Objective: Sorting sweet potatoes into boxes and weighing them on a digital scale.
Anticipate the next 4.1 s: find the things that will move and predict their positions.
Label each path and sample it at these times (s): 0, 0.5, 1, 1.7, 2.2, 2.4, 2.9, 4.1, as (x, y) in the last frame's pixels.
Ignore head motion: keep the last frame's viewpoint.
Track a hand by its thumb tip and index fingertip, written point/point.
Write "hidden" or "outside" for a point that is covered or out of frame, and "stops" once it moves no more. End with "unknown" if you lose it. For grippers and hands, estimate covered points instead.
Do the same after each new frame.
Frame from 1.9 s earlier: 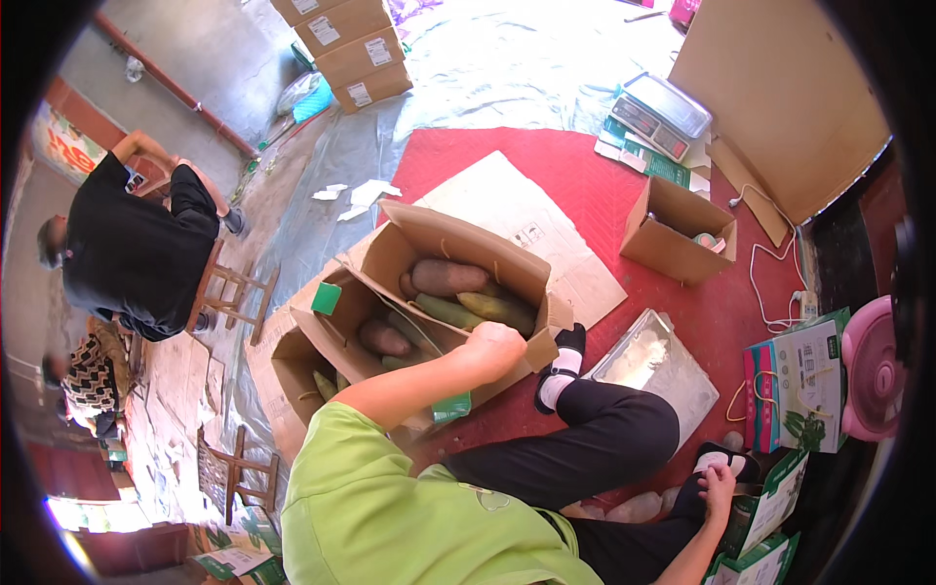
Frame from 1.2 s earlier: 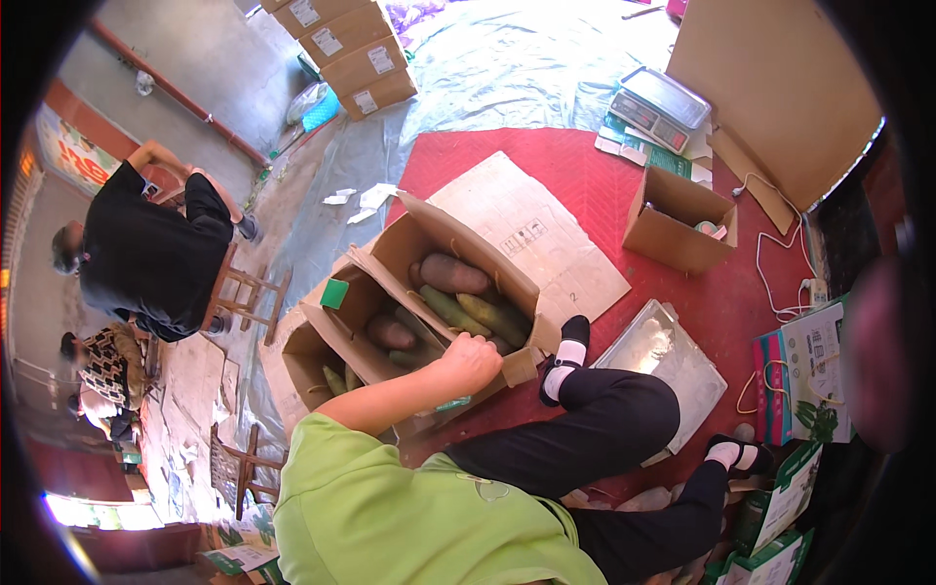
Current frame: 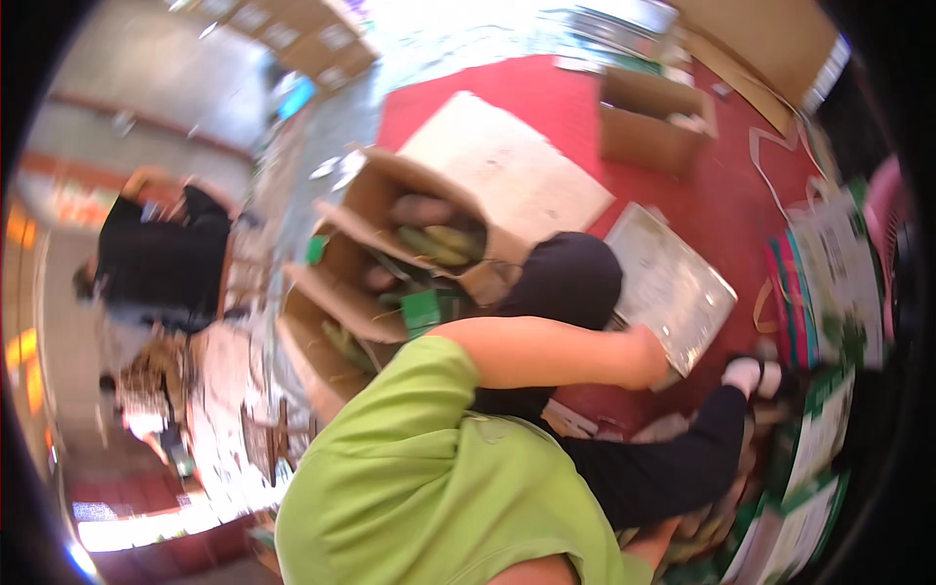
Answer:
green and white gift box: (784, 532) (784, 532) (784, 532) (784, 532) (835, 519) (835, 516) (801, 533) (779, 507)
left hand: (637, 374)/(635, 374) (645, 362)/(640, 361) (636, 375)/(655, 358) (643, 365)/(663, 352) (642, 353)/(658, 340) (644, 355)/(661, 343) (652, 366)/(673, 354) (647, 361)/(644, 359)
right hand: (667, 442)/(689, 433) (665, 384)/(687, 371) (698, 463)/(714, 470) (735, 460)/(740, 463) (777, 493)/(783, 508) (777, 504)/(788, 523) (718, 567)/outside (787, 486)/(785, 481)

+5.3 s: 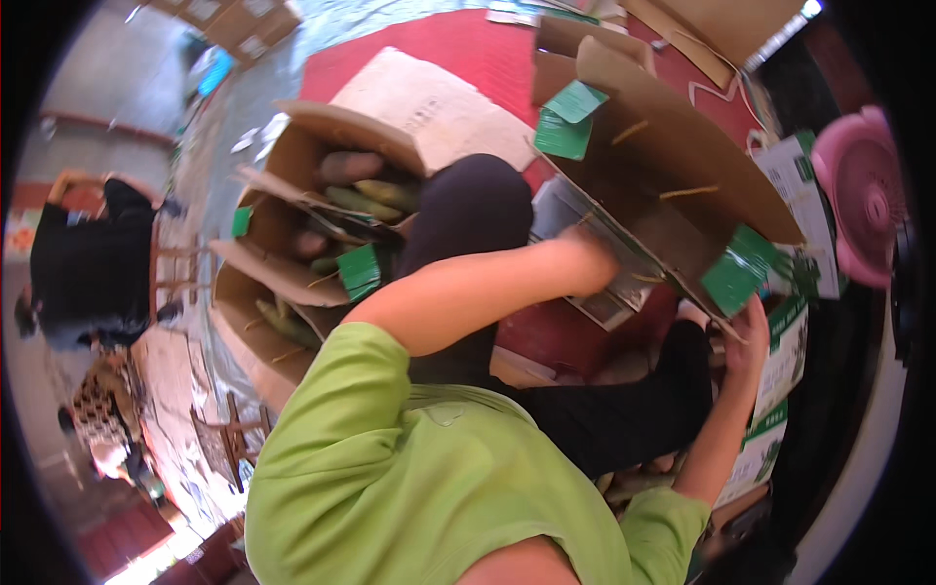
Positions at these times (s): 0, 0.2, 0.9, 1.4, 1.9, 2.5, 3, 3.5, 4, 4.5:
green and white gift box: (658, 197) (677, 185) (689, 227) (702, 243) (683, 225) (667, 215) (655, 203) (664, 214) (683, 239) (672, 239)
reddish sweet potato: (669, 443) (669, 443) (669, 443) (669, 443) (696, 435) (736, 419) (746, 234) hidden hidden hidden
left hand: (589, 289)/(591, 277) (589, 295)/(594, 278) (635, 269)/(659, 263) (656, 202)/(699, 190) (628, 226)/(636, 225) (625, 240)/(628, 238) (626, 239)/(624, 235) (624, 234)/(624, 228) (624, 224)/(630, 218) (610, 200)/(619, 194)
right hand: (755, 295)/(747, 282) (740, 313)/(740, 302) (646, 447)/(647, 447) (618, 444)/(609, 447) (634, 428)/(622, 428) (728, 416)/(750, 420) (716, 248)/(743, 205) (737, 259)/(740, 236) (606, 445)/(610, 447) (586, 461)/(597, 452)

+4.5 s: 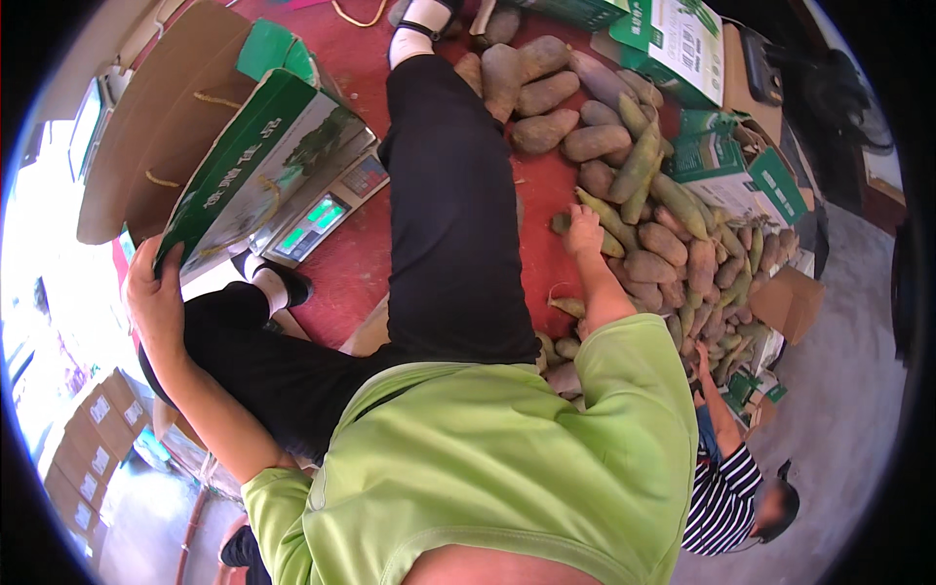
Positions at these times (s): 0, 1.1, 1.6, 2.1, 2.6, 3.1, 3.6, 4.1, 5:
green and white gift box: (227, 146) (195, 163) (191, 166) (177, 175) (214, 148) (230, 148) (223, 149) (211, 157) (186, 155)
smooth green radish: (567, 224) (591, 173) (152, 23) (191, 186) stops
long green radish: (636, 164) (636, 164) (636, 164) (636, 164) (636, 164) (636, 164) (644, 157) (621, 166) (533, 110)
left hand: (172, 251)/(167, 238) (185, 243)/(183, 235) (194, 244)/(190, 237) (184, 258)/(185, 247) (181, 249)/(176, 237) (173, 250)/(168, 238) (175, 245)/(169, 233) (175, 244)/(171, 237) (186, 239)/(182, 234)
right hand: (574, 226)/(570, 208) (590, 169)/(611, 148) unknown

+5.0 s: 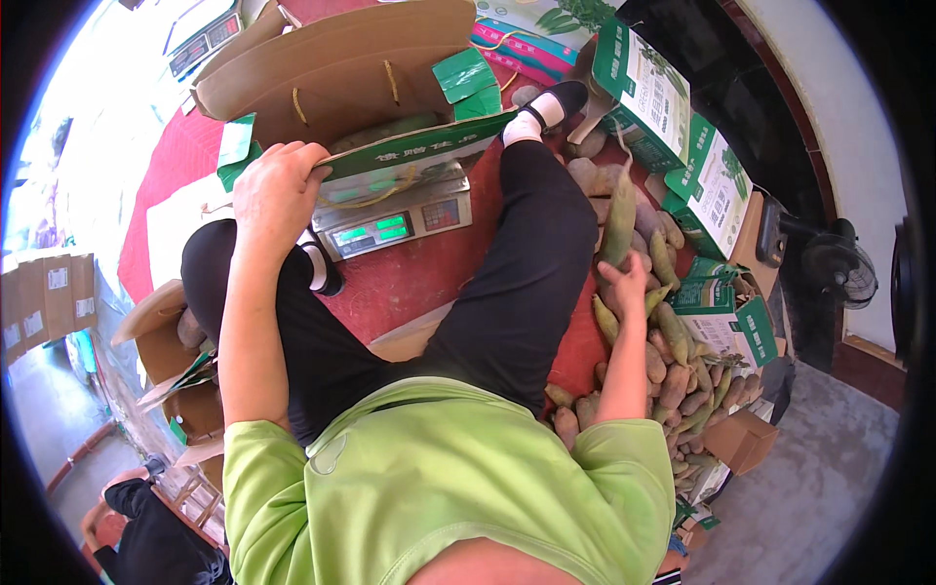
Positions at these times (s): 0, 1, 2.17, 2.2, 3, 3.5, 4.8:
green and white gift box: (358, 102) (377, 126) (362, 126) (362, 125) (387, 124) (377, 110) (403, 137)
brown sweet potato: hidden hidden (570, 433) (570, 433) (593, 411) (628, 276) hidden
left hand: (321, 168)/(319, 162) (317, 168)/(316, 157) (280, 144)/(273, 134) (277, 144)/(270, 134) (302, 159)/(302, 144) (321, 162)/(319, 152) (334, 144)/(325, 131)
right hand: (600, 265)/(614, 248) (575, 104)/(576, 78) (550, 389)/(556, 382) (555, 391)/(563, 382) (579, 407)/(590, 393) (639, 296)/(658, 282) (562, 421)/(566, 418)

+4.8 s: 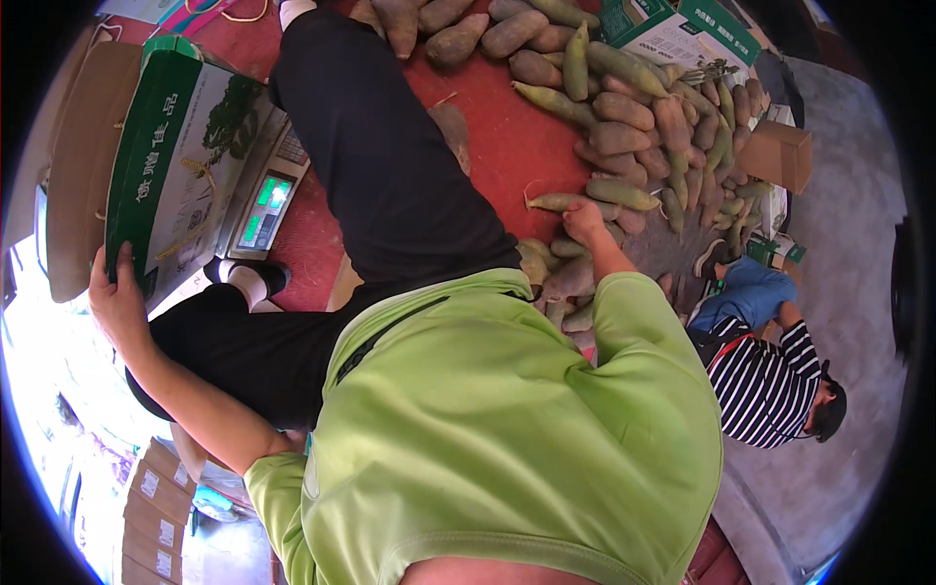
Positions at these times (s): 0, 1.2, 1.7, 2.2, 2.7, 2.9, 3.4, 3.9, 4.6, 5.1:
green and white gift box: (158, 168) (138, 200) (111, 213) (94, 240) (108, 225) (125, 209) (135, 197) (134, 197) (123, 192) (93, 210)
oblong brown sweet potato: (603, 234) (562, 229) (540, 186) outside (133, 185) stops
green radish: hidden hidden hidden hidden hidden hidden (509, 254) (509, 254) (502, 192) (496, 148)
left hand: (122, 244)/(115, 241) (108, 283)/(100, 278) (123, 276)/(116, 271) (137, 283)/(134, 278) (125, 275)/(119, 269) (118, 286)/(111, 279) (106, 280)/(99, 275) (101, 275)/(90, 280) (112, 277)/(104, 272) (122, 279)/(117, 276)
right hand: (560, 214)/(562, 209) (546, 220)/(551, 214) (539, 173)/(549, 149) unknown

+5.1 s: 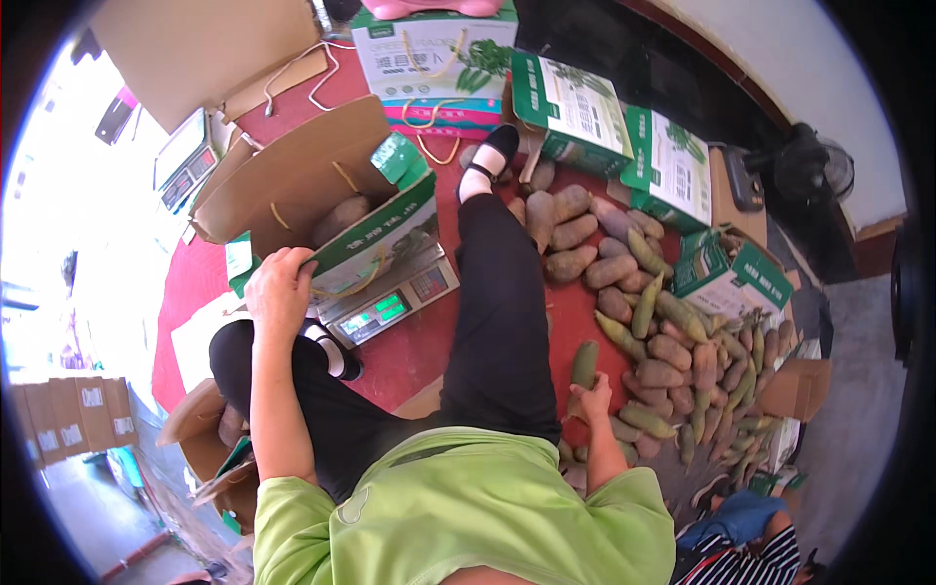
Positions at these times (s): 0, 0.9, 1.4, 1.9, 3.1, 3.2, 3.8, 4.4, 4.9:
green and white gift box: (329, 205) (309, 209) (332, 207) (358, 222) (348, 215) (339, 219) (316, 215) (301, 212) (290, 234)
green radish: (585, 366) (299, 218) hidden hidden hidden hidden (349, 231) hidden hidden
tapered brown sweet potato: hidden hidden hidden hidden (650, 381) (645, 375) (612, 315) (421, 90) hidden
left hand: (311, 264)/(307, 258) (319, 265)/(317, 261) (309, 262)/(305, 253) (308, 253)/(304, 247) (315, 258)/(308, 253) (311, 260)/(303, 256) (323, 272)/(316, 268) (344, 261)/(338, 262) (338, 265)/(336, 261)
right hand: (572, 389)/(592, 375) (337, 200)/(320, 176) (568, 269)/(573, 258) (564, 393)/(565, 391) (661, 361)/(654, 375) (655, 356)/(648, 370) (620, 317)/(610, 315) (446, 130)/(443, 80) (535, 145)/(534, 132)

